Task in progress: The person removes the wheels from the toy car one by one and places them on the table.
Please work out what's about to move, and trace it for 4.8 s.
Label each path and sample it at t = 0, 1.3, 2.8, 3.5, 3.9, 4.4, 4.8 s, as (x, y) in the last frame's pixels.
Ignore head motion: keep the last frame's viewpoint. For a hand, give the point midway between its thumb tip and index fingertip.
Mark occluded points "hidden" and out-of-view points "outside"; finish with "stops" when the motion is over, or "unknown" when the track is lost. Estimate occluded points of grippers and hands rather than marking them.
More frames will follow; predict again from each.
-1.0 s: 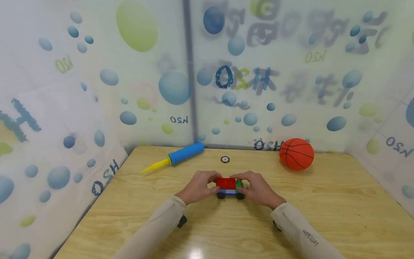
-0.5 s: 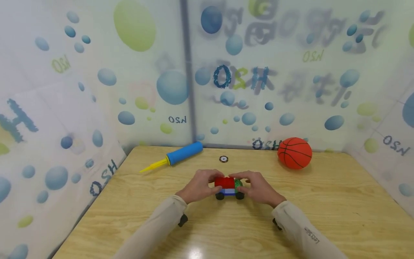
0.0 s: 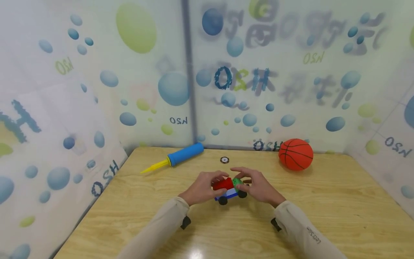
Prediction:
colorful toy block car: (230, 189) (225, 182) (226, 187) (223, 185) stops
black toy wheel: (242, 194) (235, 174) (236, 179) (240, 170) (247, 168) (247, 176) (249, 175)
black toy wheel: (223, 200) (224, 192) (227, 199) (224, 197) (221, 197) stops
left hand: (225, 184) (225, 171) (230, 179) (227, 176) (225, 177) stops
right hand: (229, 178) (232, 171) (231, 182) (235, 170) (241, 169) (244, 177) (246, 176)

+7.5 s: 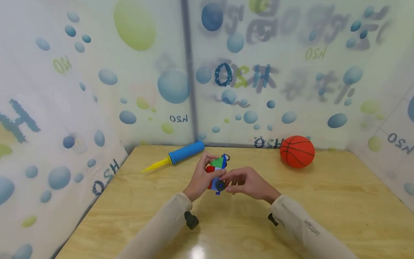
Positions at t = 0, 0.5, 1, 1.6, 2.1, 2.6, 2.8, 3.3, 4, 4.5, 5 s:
black toy wheel: (220, 185) (223, 184) (224, 185) (227, 183) (232, 179) (242, 173) (247, 170) (254, 166) (258, 167) stops
right hand: (219, 185) (215, 186) (216, 187) (217, 185) (223, 180) (235, 175) (239, 172) (248, 168) (252, 168) (250, 170) (250, 171)

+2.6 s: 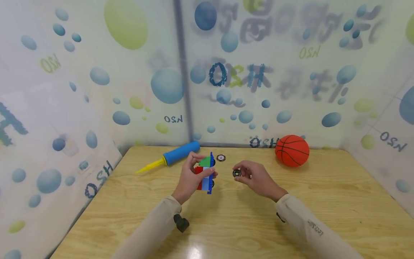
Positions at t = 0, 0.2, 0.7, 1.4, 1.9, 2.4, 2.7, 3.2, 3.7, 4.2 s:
black toy wheel: (237, 173) (241, 171) (249, 167) (253, 167) (252, 168) stops
right hand: (230, 175) (234, 173) (244, 168) (247, 168) (246, 170) (246, 171) (246, 169) (240, 172) (228, 174) (221, 176)

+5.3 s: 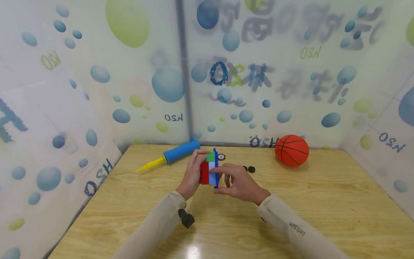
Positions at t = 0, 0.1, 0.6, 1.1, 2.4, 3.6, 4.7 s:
colorful toy block car: (210, 168) (210, 168) (209, 169) (211, 169) (215, 182) (216, 184) (213, 182)
black toy wheel: hidden hidden hidden hidden hidden (225, 181) (221, 170)
left hand: (204, 153) (204, 153) (203, 155) (206, 156) (216, 173) (217, 166) (208, 160)
right hand: (208, 182) (208, 182) (210, 184) (213, 182) (217, 182) (220, 165) (213, 170)

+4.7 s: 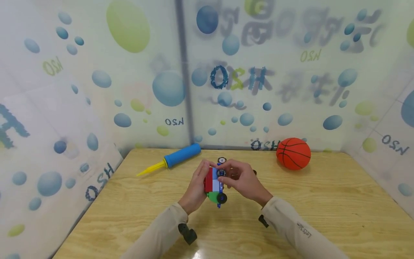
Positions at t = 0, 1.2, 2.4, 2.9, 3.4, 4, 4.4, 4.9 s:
black toy wheel: (221, 173) (226, 177) (228, 174) (237, 172) (248, 168) (257, 165) (259, 165) (261, 169)
black toy wheel: (222, 198) (224, 202) (219, 198) (216, 202) (215, 201) stops
left hand: (208, 163) (217, 168) (212, 165) (212, 168) (210, 168) stops
right hand: (214, 173) (222, 180) (220, 176) (231, 174) (243, 169) (253, 166) (254, 166) (256, 171)

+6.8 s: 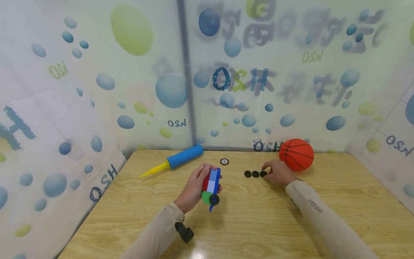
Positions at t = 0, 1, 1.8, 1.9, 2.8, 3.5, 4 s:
colorful toy block car: (211, 188) (210, 185) (213, 183) stops
black toy wheel: (214, 199) (215, 196) (217, 194) (217, 194) (220, 192) stops
right hand: (260, 175) (250, 178) (229, 185) (227, 186) (214, 194) stops

